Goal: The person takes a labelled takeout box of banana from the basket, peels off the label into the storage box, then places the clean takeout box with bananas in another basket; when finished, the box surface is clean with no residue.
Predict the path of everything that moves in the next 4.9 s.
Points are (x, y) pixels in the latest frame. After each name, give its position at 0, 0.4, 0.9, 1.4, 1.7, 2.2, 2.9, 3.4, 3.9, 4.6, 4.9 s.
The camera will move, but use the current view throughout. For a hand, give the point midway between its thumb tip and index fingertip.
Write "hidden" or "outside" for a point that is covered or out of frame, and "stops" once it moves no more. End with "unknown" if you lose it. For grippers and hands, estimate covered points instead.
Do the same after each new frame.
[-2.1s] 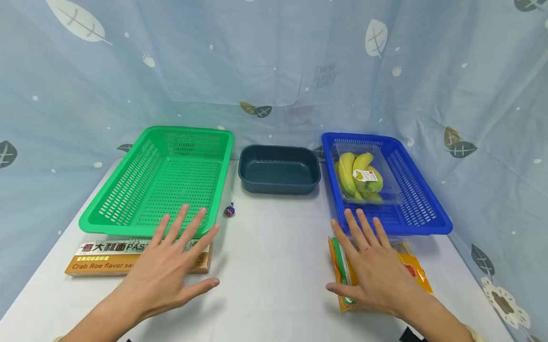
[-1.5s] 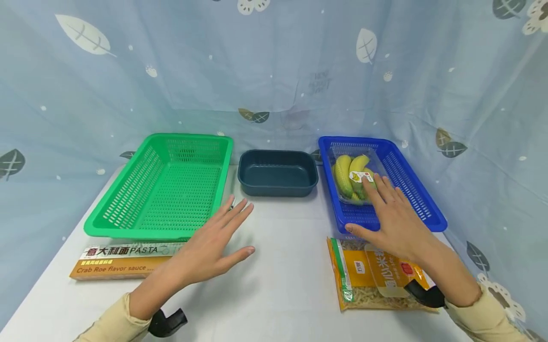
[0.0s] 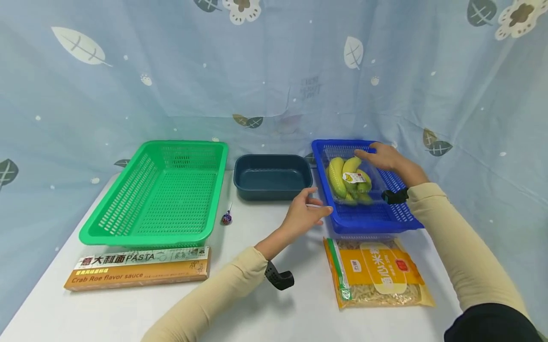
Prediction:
clear plastic box of bananas: (353, 179) (353, 179) (351, 177) (353, 174) (358, 165) (353, 154) (320, 159) (303, 169) (284, 181) (274, 225) (272, 238)
white banana sticker label: (354, 178) (354, 178) (353, 177) (353, 176) (359, 165) (354, 152) (320, 160) (290, 163) (264, 172) (258, 216) (256, 227)
left hand: (324, 198) (330, 198) (332, 199) (331, 199) (330, 200) (320, 180) (298, 169) (264, 169) (231, 173) (224, 210) (226, 224)
right hand: (364, 148) (366, 151) (364, 158) (373, 154) (385, 141) (386, 131) (364, 143) (355, 147) (335, 174) (322, 227) (322, 234)

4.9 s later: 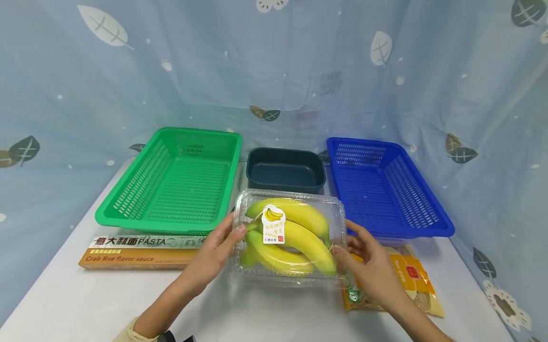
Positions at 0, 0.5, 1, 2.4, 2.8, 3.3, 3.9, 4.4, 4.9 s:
white banana sticker label: (273, 224) (272, 234) (271, 225) (272, 218) (272, 219) (273, 220) (286, 216) (305, 196) (311, 170)
left hand: (240, 218) (248, 229) (245, 223) (248, 216) (248, 216) (248, 217) (245, 215) (263, 187) (260, 156)
right hand: (337, 235) (330, 240) (325, 232) (262, 209) (268, 209) (271, 213) (285, 216) (304, 195) (310, 163)

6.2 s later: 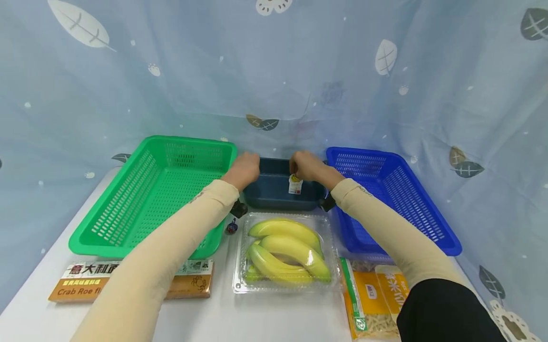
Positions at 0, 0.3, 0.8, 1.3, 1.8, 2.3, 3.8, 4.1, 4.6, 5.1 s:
left hand: (252, 172) (252, 173) (254, 174) (252, 174) (263, 174) (271, 180) (256, 220) (255, 219) (256, 222) (260, 219)
right hand: (292, 175) (289, 174) (288, 171) (294, 166) (302, 176) (318, 196) (332, 255) (336, 252) (336, 259) (350, 260)

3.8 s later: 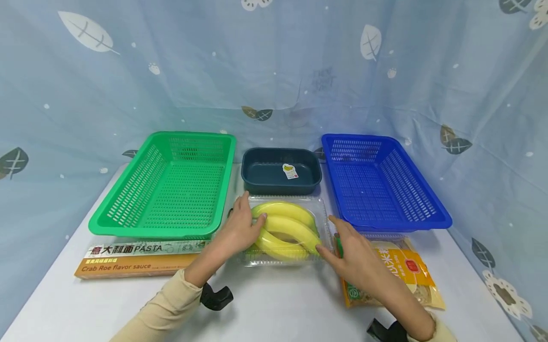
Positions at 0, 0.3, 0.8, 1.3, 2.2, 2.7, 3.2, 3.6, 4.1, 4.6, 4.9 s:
clear plastic box of bananas: (284, 230) (284, 230) (284, 234) (291, 231) (283, 204) (265, 198) (238, 183) (210, 169) (183, 163) (169, 159) (172, 163)
left hand: (253, 203) (251, 203) (252, 205) (254, 201) (232, 187) (211, 194) (184, 190) (149, 182) (126, 175) (115, 167) (119, 168)
right hand: (322, 232) (326, 229) (327, 236) (336, 234) (337, 207) (320, 189) (292, 164) (263, 144) (227, 126) (205, 122) (202, 126)

